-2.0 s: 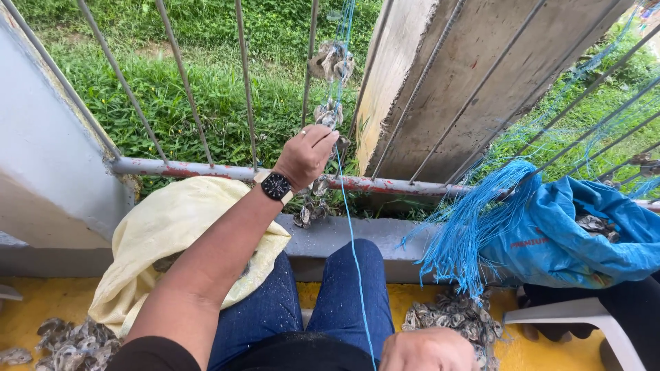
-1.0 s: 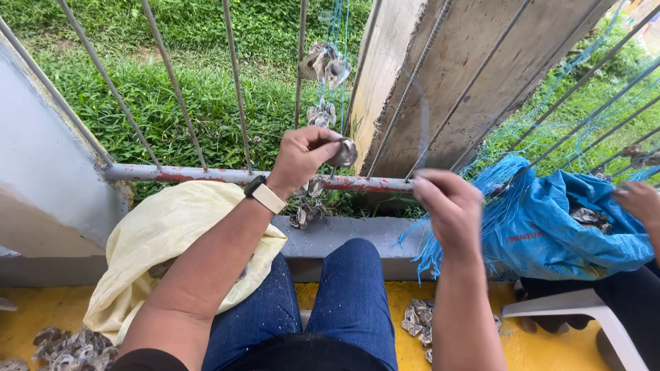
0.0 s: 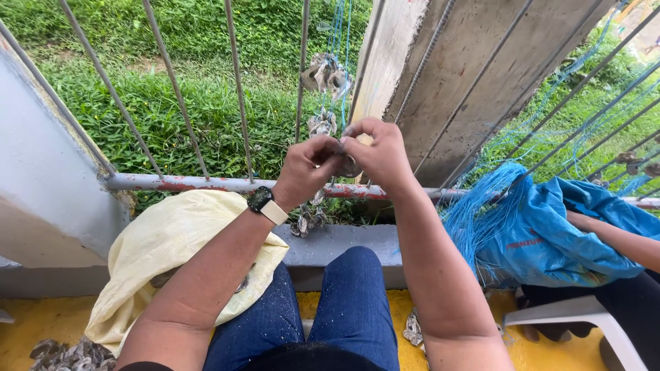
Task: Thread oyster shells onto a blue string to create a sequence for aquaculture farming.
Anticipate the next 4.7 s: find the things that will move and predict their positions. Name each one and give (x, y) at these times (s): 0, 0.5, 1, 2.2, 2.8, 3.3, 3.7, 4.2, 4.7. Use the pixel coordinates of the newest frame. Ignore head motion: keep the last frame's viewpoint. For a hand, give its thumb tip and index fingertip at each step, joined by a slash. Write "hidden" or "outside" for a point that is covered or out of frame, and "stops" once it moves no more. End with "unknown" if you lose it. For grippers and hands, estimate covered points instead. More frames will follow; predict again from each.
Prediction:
blue string: (344, 113) (341, 240) (358, 225) (341, 235) (344, 237) (330, 242) (332, 244) (338, 242) (340, 240)
round gray oyster shell: (349, 165) (341, 158) (330, 130) (342, 135) stops
purple-gray oyster shell: hidden hidden hidden hidden hidden (234, 287) (217, 292) stops
left hand: (342, 158)/(342, 150) (330, 152)/(324, 141) (322, 136)/(318, 132) (168, 296)/(169, 288) (152, 301)/(154, 298) (208, 298)/(210, 290) (202, 286)/(202, 281) (158, 278)/(151, 255) (149, 301)/(151, 297)
right hand: (341, 143)/(345, 144) (346, 314)/(348, 314) (393, 348)/(394, 341) (381, 316)/(380, 312) (372, 319)/(371, 314) (331, 330)/(330, 321) (333, 335)/(334, 328) (344, 337)/(344, 331) (343, 335)/(344, 330)

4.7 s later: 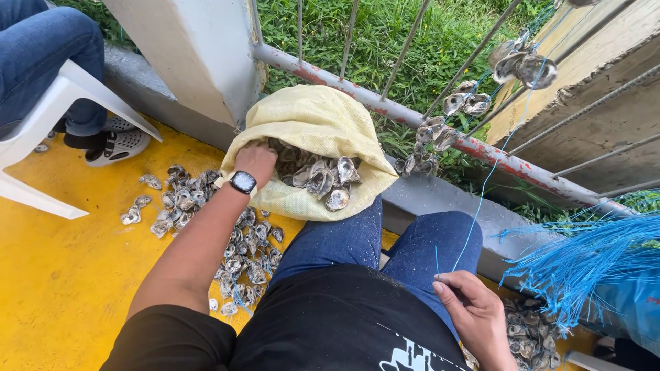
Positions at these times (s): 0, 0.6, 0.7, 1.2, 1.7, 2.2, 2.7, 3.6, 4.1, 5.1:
jagged white oyster shell: hidden hidden (273, 156) (373, 224) (388, 229) (396, 230) (399, 233) stops
left hand: (265, 163)/(267, 160) (268, 155)/(267, 156) (266, 155)/(265, 155) (369, 214)/(379, 207) (389, 223)/(400, 218) (393, 221)/(404, 218) (394, 225)/(405, 221) stops
right hand: (436, 287)/(437, 282) (426, 285)/(427, 279) (426, 282)/(427, 275) (410, 264)/(409, 256) (426, 266)/(426, 258) (433, 265)/(432, 258) (433, 269)/(432, 262) (437, 270)/(436, 264) stops

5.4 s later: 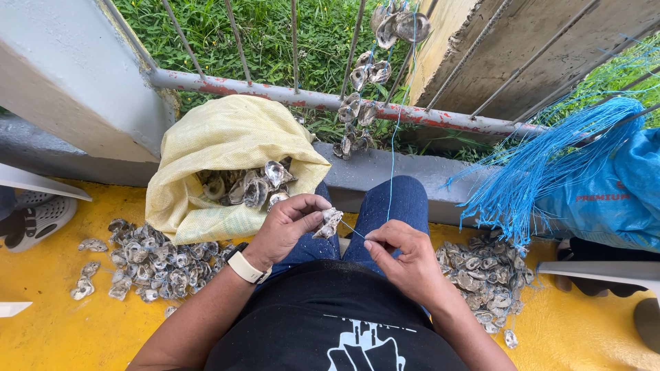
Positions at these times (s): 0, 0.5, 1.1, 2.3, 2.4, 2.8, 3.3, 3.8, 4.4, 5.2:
blue string: (392, 165) (391, 165) (388, 164) (389, 161) (388, 157) (388, 157) (398, 166) (370, 166) (381, 177) (410, 153)
jagged white oyster shell: (329, 223) (331, 225) (343, 229) (339, 222) (338, 220) (341, 224) (358, 226) (366, 192) (377, 138) (380, 142)
left hand: (321, 216)/(330, 209) (323, 219)/(332, 211) (339, 225)/(341, 215) (336, 220)/(340, 209) (335, 218)/(339, 209) (337, 222)/(340, 214) (361, 233)/(360, 208) (368, 190)/(373, 183) (377, 131)/(378, 130) (376, 129)/(381, 124)
right hand: (368, 246)/(367, 241) (367, 246)/(366, 241) (370, 233)/(367, 228) (374, 236)/(370, 229) (374, 237)/(371, 230) (375, 239)/(372, 231) (361, 241)/(364, 221) (422, 268)/(409, 265) (386, 279)/(381, 271) (423, 209)/(423, 209)

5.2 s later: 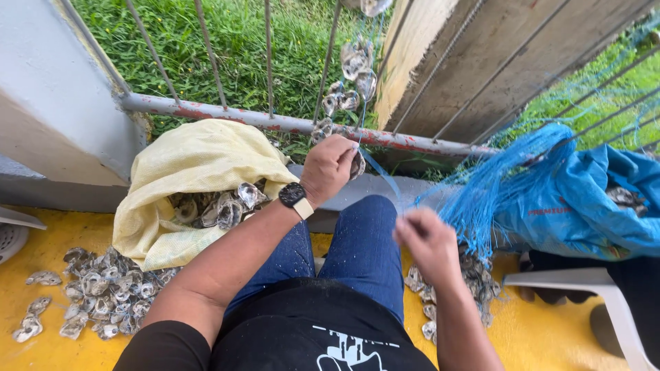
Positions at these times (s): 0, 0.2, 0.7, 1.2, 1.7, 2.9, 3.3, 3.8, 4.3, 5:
blue string: (384, 175) (371, 135) (386, 141) (367, 133) (357, 211) (359, 168) (354, 187) (348, 187) (332, 188) (342, 186)
jagged white oyster shell: (356, 165) (365, 174) (369, 176) (366, 171) (370, 174) (327, 134) stops
pale oblong oyster shell: hidden hidden hidden hidden hidden hidden hidden hidden (260, 231) (293, 246)
left hand: (352, 154)/(356, 148) (359, 161)/(362, 158) (359, 166)/(363, 157) (358, 160)/(360, 154) (361, 162)/(365, 149) (198, 189)/(197, 181) (179, 216)/(183, 217) (175, 218)/(174, 210) (259, 228)/(265, 218) (297, 242)/(304, 234)
right hand: (397, 228)/(397, 227) (391, 155)/(388, 154) (356, 139)/(367, 130) (372, 189)/(374, 175) (352, 270)/(350, 269) (370, 215)/(363, 206) (362, 237)/(365, 235) (352, 244)/(350, 238) (324, 257)/(323, 249) (325, 261)/(322, 255)

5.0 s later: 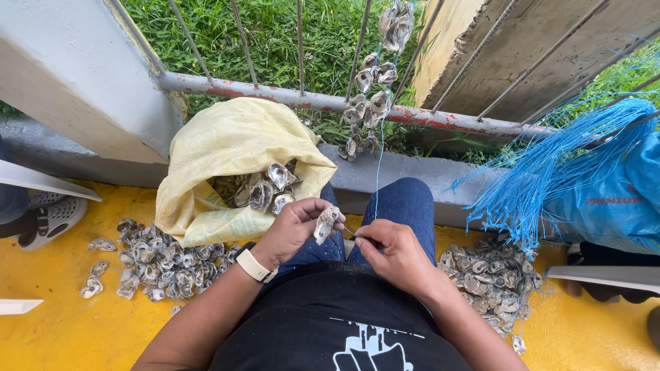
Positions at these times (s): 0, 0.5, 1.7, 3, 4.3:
blue string: (379, 163) (378, 163) (370, 162) (396, 120) (401, 120)
pale oblong oyster shell: (326, 224) (351, 236) (361, 198) (368, 212) (373, 209)
left hand: (330, 220)/(338, 213) (346, 231)/(352, 212) (359, 194)/(364, 184) (367, 203)/(371, 197) (371, 203)/(373, 194)
right hand: (359, 242)/(356, 235) (364, 233)/(362, 218) (371, 239)/(371, 235) (378, 182)/(375, 184) (370, 250)/(368, 246)

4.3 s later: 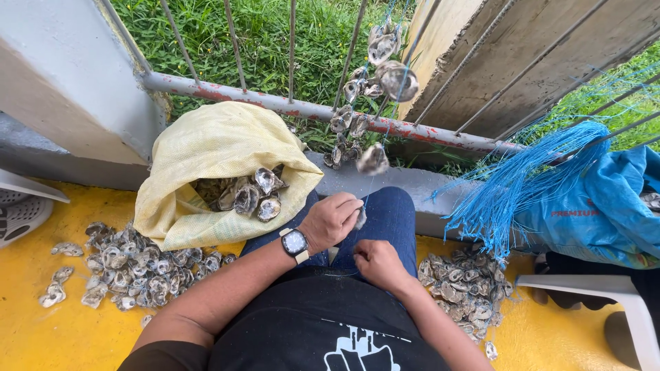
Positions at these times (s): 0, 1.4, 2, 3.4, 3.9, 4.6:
blue string: (387, 132) (368, 166) (359, 167) (366, 165) (391, 171) (385, 171)
pale oblong oyster shell: (360, 216) (363, 198) stops
brownish oyster shell: hidden hidden (232, 202) (337, 249) (345, 237) (339, 245)
left hand: (357, 211)/(359, 202) (221, 199)/(213, 187) (239, 201)/(233, 192) (327, 238)/(329, 232) (336, 231)/(342, 225) (345, 233)/(345, 227)
right hand: (356, 258)/(354, 254) (391, 247)/(386, 235) (356, 244)/(355, 237) (344, 236)/(341, 235) (351, 229)/(347, 229) (355, 228)/(354, 230)

